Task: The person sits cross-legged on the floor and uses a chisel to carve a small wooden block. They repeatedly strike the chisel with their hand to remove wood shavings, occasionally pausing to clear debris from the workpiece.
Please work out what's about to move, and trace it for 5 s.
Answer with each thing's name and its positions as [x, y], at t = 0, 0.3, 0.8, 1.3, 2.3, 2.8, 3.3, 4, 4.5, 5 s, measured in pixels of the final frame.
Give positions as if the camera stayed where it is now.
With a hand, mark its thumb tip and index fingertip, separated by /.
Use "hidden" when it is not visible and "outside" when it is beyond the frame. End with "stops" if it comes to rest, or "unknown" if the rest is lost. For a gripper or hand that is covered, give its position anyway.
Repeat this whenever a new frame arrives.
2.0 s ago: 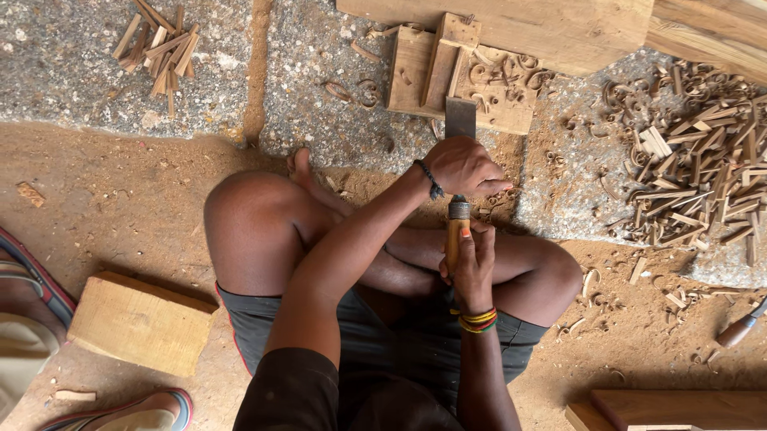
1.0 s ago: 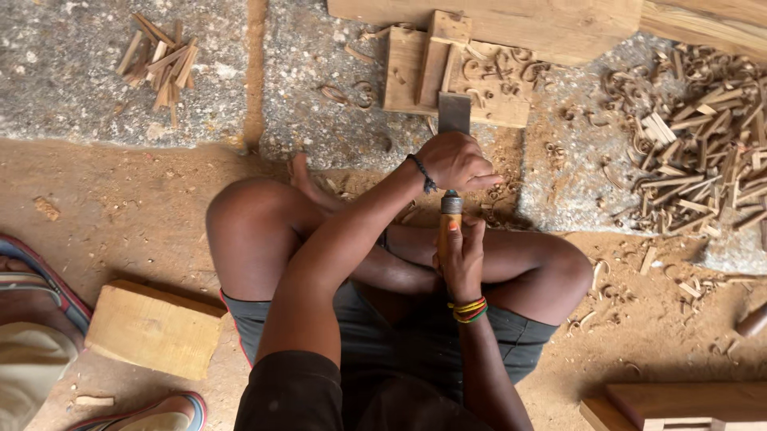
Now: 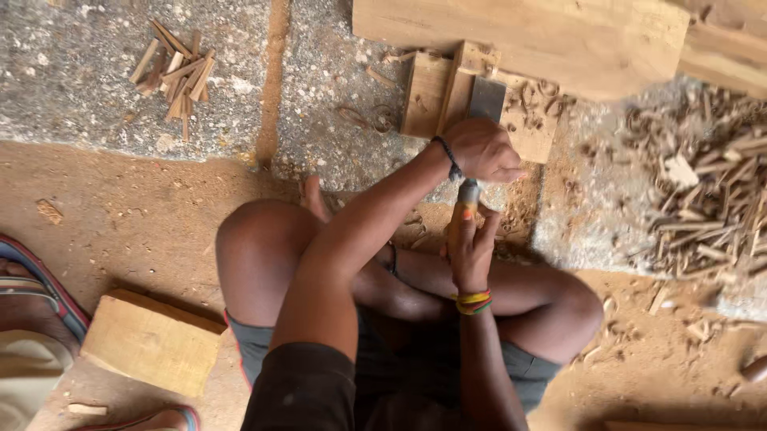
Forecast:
wide chisel with yellow wooden handle: [471, 180] [471, 192] [508, 222] [500, 225] [477, 229] [470, 222] [463, 195] [475, 188] [487, 227] [482, 224]
left hand: [520, 174]/[486, 167] [524, 180]/[518, 173] [459, 127]/[454, 95] [456, 125]/[446, 102] [523, 234]/[487, 220] [515, 225]/[481, 212] [508, 197]/[474, 188] [527, 189]/[506, 177] [536, 229]/[506, 219] [530, 223]/[504, 215]
right hand: [468, 208]/[471, 199] [474, 223]/[472, 213] [493, 260]/[512, 242] [492, 266]/[508, 241] [485, 271]/[489, 242] [475, 263]/[480, 237] [463, 234]/[474, 210] [481, 227]/[487, 200] [499, 275]/[499, 243] [496, 269]/[496, 238]

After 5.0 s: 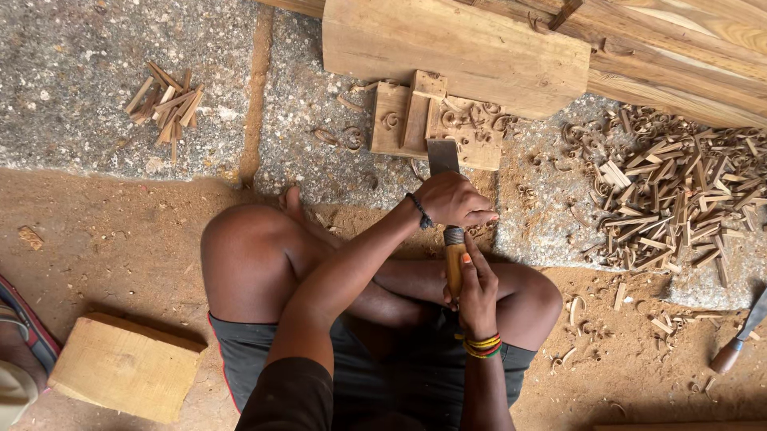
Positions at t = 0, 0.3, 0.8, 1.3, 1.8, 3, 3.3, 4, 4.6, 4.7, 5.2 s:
wide chisel with yellow wooden handle: [452, 221] [452, 220] [448, 218] [440, 217] [440, 204] [479, 211] [466, 218] [466, 212] [460, 221] [456, 222] [450, 218]
left hand: [493, 218]/[471, 215] [493, 213]/[467, 211] [490, 209]/[462, 207] [481, 206]/[457, 204] [482, 196]/[452, 193] [432, 146]/[428, 123] [423, 149]/[420, 125] [427, 136]/[410, 127] [488, 196]/[489, 153] [497, 222]/[502, 192] [493, 217]/[461, 210]
right hand: [467, 255]/[465, 231] [467, 253]/[465, 230] [456, 250]/[459, 230] [446, 242]/[448, 223] [443, 227]/[448, 211] [480, 246]/[480, 230] [468, 252]/[469, 238] [469, 241]/[471, 227] [466, 253]/[467, 237] [464, 253]/[464, 238] [459, 253]/[459, 239]

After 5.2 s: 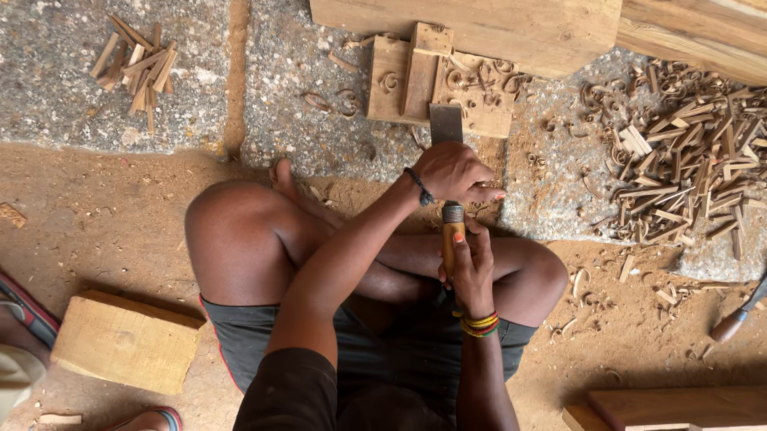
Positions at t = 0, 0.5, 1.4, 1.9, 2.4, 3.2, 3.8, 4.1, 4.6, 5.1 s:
wide chisel with yellow wooden handle: [452, 198] [442, 194] [439, 161] [440, 149] [458, 161] [466, 184] [474, 190] [472, 191] [459, 194] [446, 192]
left hand: [499, 197]/[464, 188] [488, 188]/[457, 182] [487, 160]/[452, 150] [483, 147]/[453, 140] [445, 121]/[433, 91] [426, 111]/[422, 87] [426, 102]/[413, 82] [432, 102]/[415, 75] [456, 105]/[428, 46] [495, 187]/[459, 176]
right hand: [461, 236]/[461, 220] [446, 229]/[450, 211] [439, 189]/[444, 176] [439, 179]/[442, 168] [462, 196]/[458, 187] [469, 219]/[466, 217] [476, 226]/[474, 218] [473, 227]/[472, 219] [462, 231]/[463, 218] [455, 231]/[455, 221]

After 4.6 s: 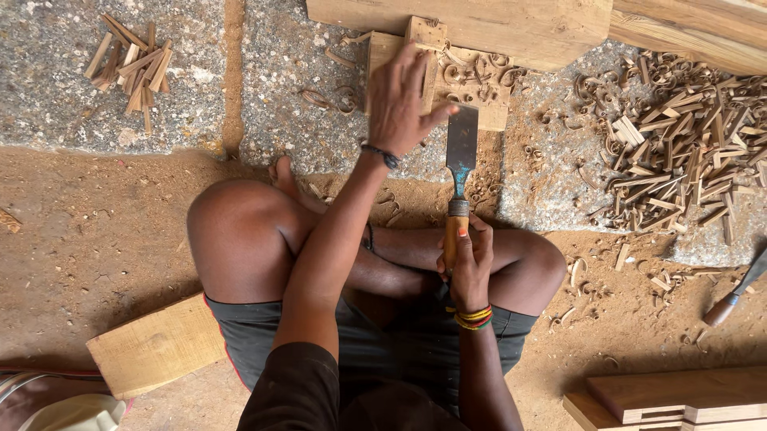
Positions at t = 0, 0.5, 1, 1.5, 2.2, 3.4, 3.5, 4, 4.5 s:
wide chisel with yellow wooden handle: [459, 194] [446, 192] [446, 197] [439, 188] [435, 184] [450, 149] [460, 153] [467, 181] [469, 193]
left hand: [453, 106]/[424, 49] [494, 186]/[459, 176] [491, 182]/[456, 178] [481, 169]/[457, 171] [479, 164]/[455, 165] [465, 137]/[461, 119] [443, 119]/[437, 97] [422, 108]/[417, 88] [444, 119]/[430, 69]
right hand: [463, 230]/[464, 218] [457, 230]/[456, 220] [458, 232]/[458, 221] [442, 225]/[444, 221] [436, 214]/[441, 215] [462, 185]/[455, 181] [472, 189]/[465, 188] [472, 214]/[469, 216] [472, 229]/[473, 223]

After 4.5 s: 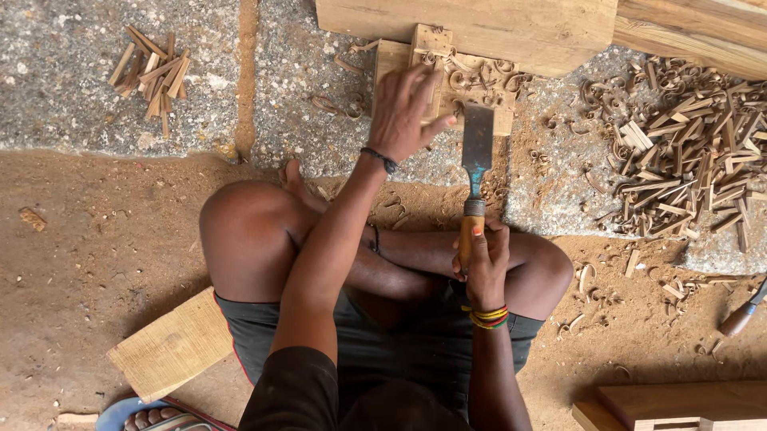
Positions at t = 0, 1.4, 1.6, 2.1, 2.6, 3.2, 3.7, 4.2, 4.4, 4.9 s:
wide chisel with yellow wooden handle: [475, 193] [445, 167] [444, 150] [451, 151] [489, 188] [489, 186] [489, 179] [477, 180] [480, 185] [477, 187]
thin pale wooden strip: [437, 89] [437, 89] [438, 89] [440, 91] [441, 92] hidden hidden [430, 64] [288, 37] [217, 74]
left hand: [451, 120]/[436, 71] [489, 148]/[461, 154] [491, 133]/[463, 137] [486, 132]/[473, 126] [446, 121]/[425, 92] [451, 130]/[434, 97] [452, 102]/[441, 87] [404, 78]/[393, 80] [276, 46]/[269, 49] [112, 56]/[103, 50]
right hand: [478, 229]/[479, 223] [444, 196]/[445, 188] [446, 181]/[448, 174] [462, 187]/[456, 180] [485, 221]/[486, 217] [486, 219]/[485, 216] [486, 210]/[483, 208] [476, 215]/[477, 213] [473, 218]/[476, 213] [469, 218]/[473, 216]

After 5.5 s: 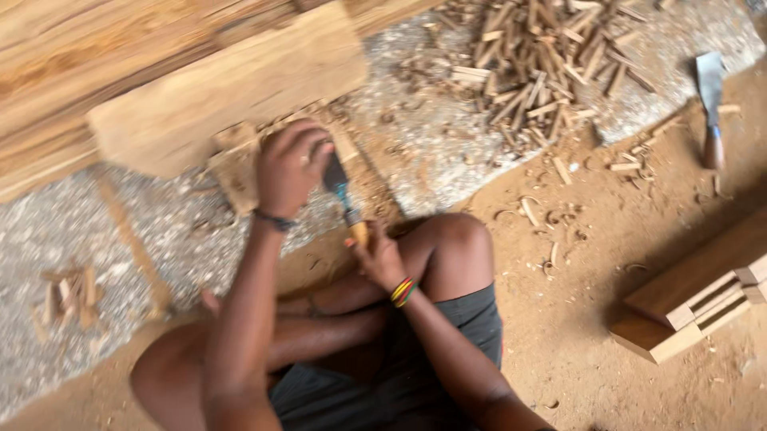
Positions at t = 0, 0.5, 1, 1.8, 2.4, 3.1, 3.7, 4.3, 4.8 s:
thin brown wooden strip: hidden hidden hidden hidden [470, 88] [466, 113] [293, 167] [266, 159] [267, 156]
left hand: [330, 148]/[323, 139] [503, 90]/[502, 80] [496, 111]/[489, 96] [440, 114]/[440, 100] [448, 102]/[465, 91] [457, 115]/[452, 108] [284, 175]/[293, 169] [252, 152]/[263, 152] [255, 157]/[261, 143]
right hand: [351, 239]/[363, 222] [344, 271]/[349, 251] [345, 270]/[347, 254] [341, 265]/[341, 255] [347, 257]/[345, 251] [348, 246]/[363, 219] [348, 250]/[358, 237] [350, 237]/[357, 226] [345, 233]/[358, 224]

